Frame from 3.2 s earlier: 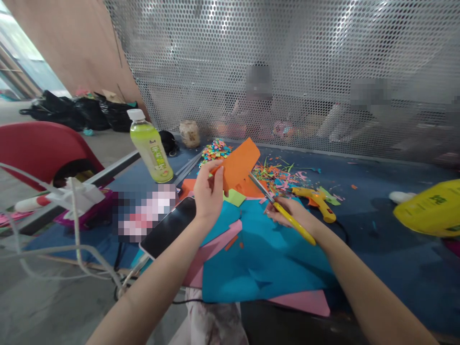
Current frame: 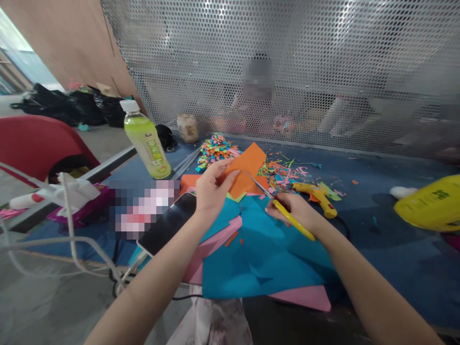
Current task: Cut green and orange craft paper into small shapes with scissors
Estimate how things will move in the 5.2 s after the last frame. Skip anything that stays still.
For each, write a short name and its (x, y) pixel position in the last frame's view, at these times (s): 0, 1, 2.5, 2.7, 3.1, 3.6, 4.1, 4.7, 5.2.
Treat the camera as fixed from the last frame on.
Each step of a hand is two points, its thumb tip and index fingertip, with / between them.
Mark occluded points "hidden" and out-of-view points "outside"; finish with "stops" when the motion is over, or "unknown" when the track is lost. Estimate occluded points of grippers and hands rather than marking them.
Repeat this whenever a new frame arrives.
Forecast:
yellow-handled scissors: (280, 207) (278, 205) (282, 194) (289, 190) (296, 190) (280, 199) stops
orange craft paper piece: (246, 169) (254, 180) (247, 183) (258, 187) (249, 169) (245, 168) (250, 171) stops
left hand: (237, 172)/(232, 161) (248, 181)/(235, 173) (249, 181)/(243, 172) (260, 187)/(253, 179) (250, 175)/(243, 177) (250, 173)/(239, 176) (256, 178)/(249, 180) (255, 178)/(250, 179) (252, 176)/(248, 180)
right hand: (264, 211)/(273, 212) (262, 209)/(272, 212) (265, 195)/(270, 197) (265, 194)/(272, 191) (275, 189)/(278, 187) (262, 204)/(268, 202) (261, 205)/(265, 202) (260, 205)/(267, 204) (260, 204)/(270, 207)

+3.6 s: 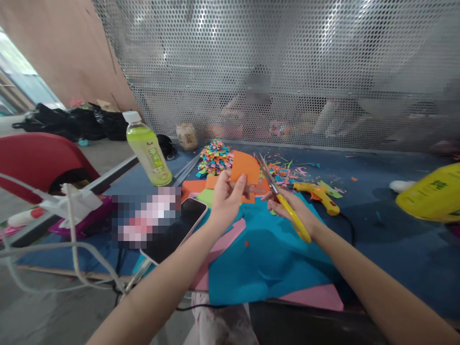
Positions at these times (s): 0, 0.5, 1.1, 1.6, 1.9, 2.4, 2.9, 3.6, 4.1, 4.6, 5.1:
orange craft paper piece: (245, 169) (250, 172) (249, 172) (250, 170) (249, 166) (251, 167) (247, 166) (246, 168) (247, 170) (248, 170) (251, 176)
left hand: (250, 173)/(240, 178) (256, 179)/(249, 181) (255, 178)/(250, 180) (252, 176)/(248, 181) (249, 173)/(244, 179) (248, 176)/(244, 179) (241, 172)/(238, 177) (239, 172)/(235, 179) (241, 173)/(237, 179) (247, 176)/(235, 164) (251, 181)/(246, 177)
right hand: (264, 204)/(269, 202) (263, 205)/(267, 202) (262, 205)/(269, 204) (262, 204)/(272, 207) (263, 202)/(272, 207) (263, 201)/(273, 207) (264, 203)/(275, 210) (264, 203)/(276, 209) (265, 200)/(275, 207) (263, 202)/(276, 210) (264, 201)/(275, 205)

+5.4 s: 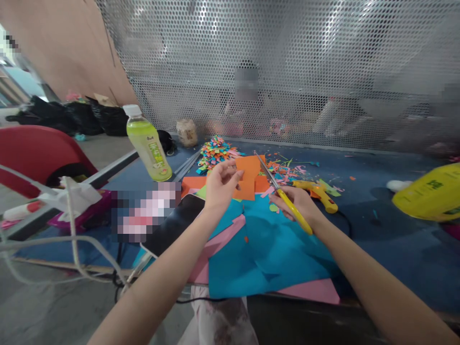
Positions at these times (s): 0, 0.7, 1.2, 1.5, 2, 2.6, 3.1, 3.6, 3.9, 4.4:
yellow-handled scissors: (281, 194) (281, 193) (280, 196) (287, 189) (285, 192) (290, 190) (282, 197) stops
orange craft paper piece: (248, 170) (248, 170) (242, 166) (256, 184) (259, 188) (250, 169) (250, 167) (252, 169) (251, 167) (250, 164)
left hand: (244, 171)/(236, 164) (242, 169)/(239, 165) (232, 165)/(232, 162) (252, 180)/(255, 178) (259, 188)/(259, 178) (254, 176)/(248, 181) (254, 174)/(248, 177) (255, 176)/(247, 182) (252, 173)/(247, 175) (245, 170)/(241, 169)
right hand: (265, 198)/(275, 203) (265, 197)/(275, 204) (264, 201)/(275, 204) (267, 195)/(273, 194) (265, 200)/(273, 195) (269, 191)/(274, 190) (265, 198)/(271, 199) (264, 199)/(272, 200) stops

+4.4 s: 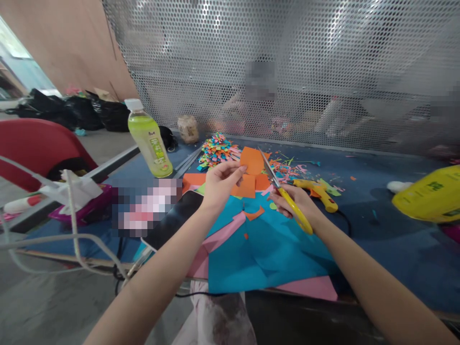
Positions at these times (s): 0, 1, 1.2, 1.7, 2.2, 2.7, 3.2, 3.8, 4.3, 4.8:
orange craft paper piece: (252, 161) (250, 162) (248, 162) (249, 164) (248, 166) (244, 167) (244, 172) (245, 175) (253, 185) (268, 198)
left hand: (247, 167)/(243, 166) (242, 165)/(242, 160) (242, 165)/(240, 158) (243, 165)/(243, 159) (240, 164)/(241, 160) (238, 163)/(238, 158) (237, 163)/(235, 152) (240, 166)/(238, 154) (247, 186)/(250, 181) (258, 206)/(231, 190)
right hand: (265, 196)/(275, 200) (265, 197)/(274, 202) (265, 197)/(278, 204) (265, 197)/(275, 202) (263, 199)/(277, 203) (264, 200)/(278, 206) (264, 201)/(279, 207) (263, 202)/(279, 209) (265, 197)/(276, 201) (267, 195)/(276, 191)

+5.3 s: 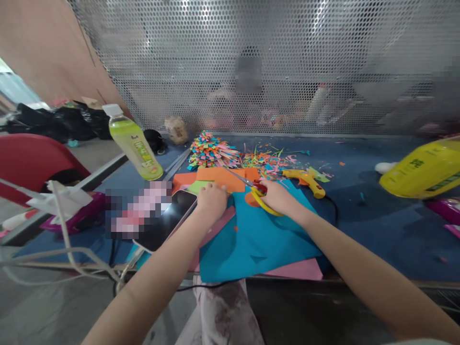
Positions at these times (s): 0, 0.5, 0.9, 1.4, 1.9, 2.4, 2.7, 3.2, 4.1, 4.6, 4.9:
yellow-handled scissors: (254, 192) (260, 190) (260, 184) (286, 165) (269, 176) (268, 176) (275, 172) (290, 159) (278, 168) (283, 167) (273, 178)
orange craft paper piece: (252, 199) (257, 197) (255, 193) (272, 171) (262, 183) (262, 184) (265, 178) (276, 165) (258, 172) (257, 173) (241, 155)
left hand: (228, 194)/(222, 193) (221, 174)/(221, 176) (224, 175)/(226, 178) (257, 152)/(255, 145) (242, 201)/(232, 204) (231, 233)/(248, 216) (232, 230)/(250, 208) (246, 164)/(249, 154) (258, 174)/(251, 177) (257, 177)/(255, 174) (240, 156)/(238, 161)
right hand: (255, 196)/(255, 193) (260, 193)/(261, 193) (259, 191)/(262, 189) (275, 170)/(277, 168) (264, 185)/(269, 182) (266, 186)/(268, 183) (267, 182)/(271, 178) (276, 166)/(282, 164) (259, 175)/(267, 171) (257, 175)/(266, 170) (256, 181)/(261, 180)

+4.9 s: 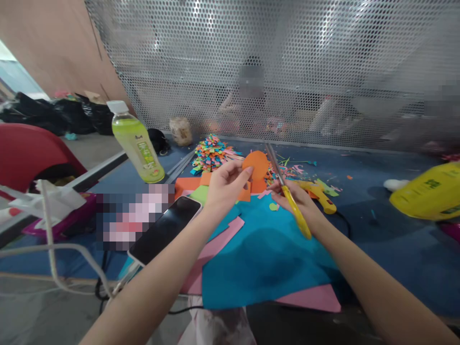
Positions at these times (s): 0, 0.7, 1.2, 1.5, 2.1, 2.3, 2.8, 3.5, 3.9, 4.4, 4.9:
yellow-handled scissors: (287, 192) (282, 195) (283, 194) (283, 194) (281, 196) (281, 196) stops
orange craft paper piece: (255, 166) (254, 165) (254, 165) (252, 164) (247, 163) (250, 165) (245, 164) (244, 166) (247, 170) (242, 169) (243, 170)
left hand: (255, 167)/(251, 171) (254, 168)/(251, 174) (253, 168)/(250, 174) (252, 166)/(248, 170) (242, 159)/(239, 162) (246, 162)/(243, 165) (241, 158)/(238, 160) (240, 158)/(238, 159) (244, 162)/(242, 162) (240, 159)/(239, 159) (240, 160)/(240, 159)
right hand: (268, 194)/(272, 192) (264, 200)/(270, 199) (265, 199)/(272, 200) (264, 201)/(274, 201) (262, 202)/(275, 206) (263, 200)/(271, 203) (262, 202)/(275, 207) (261, 203)/(275, 208) (263, 203)/(274, 207) (261, 204)/(273, 209) (261, 204)/(273, 210)

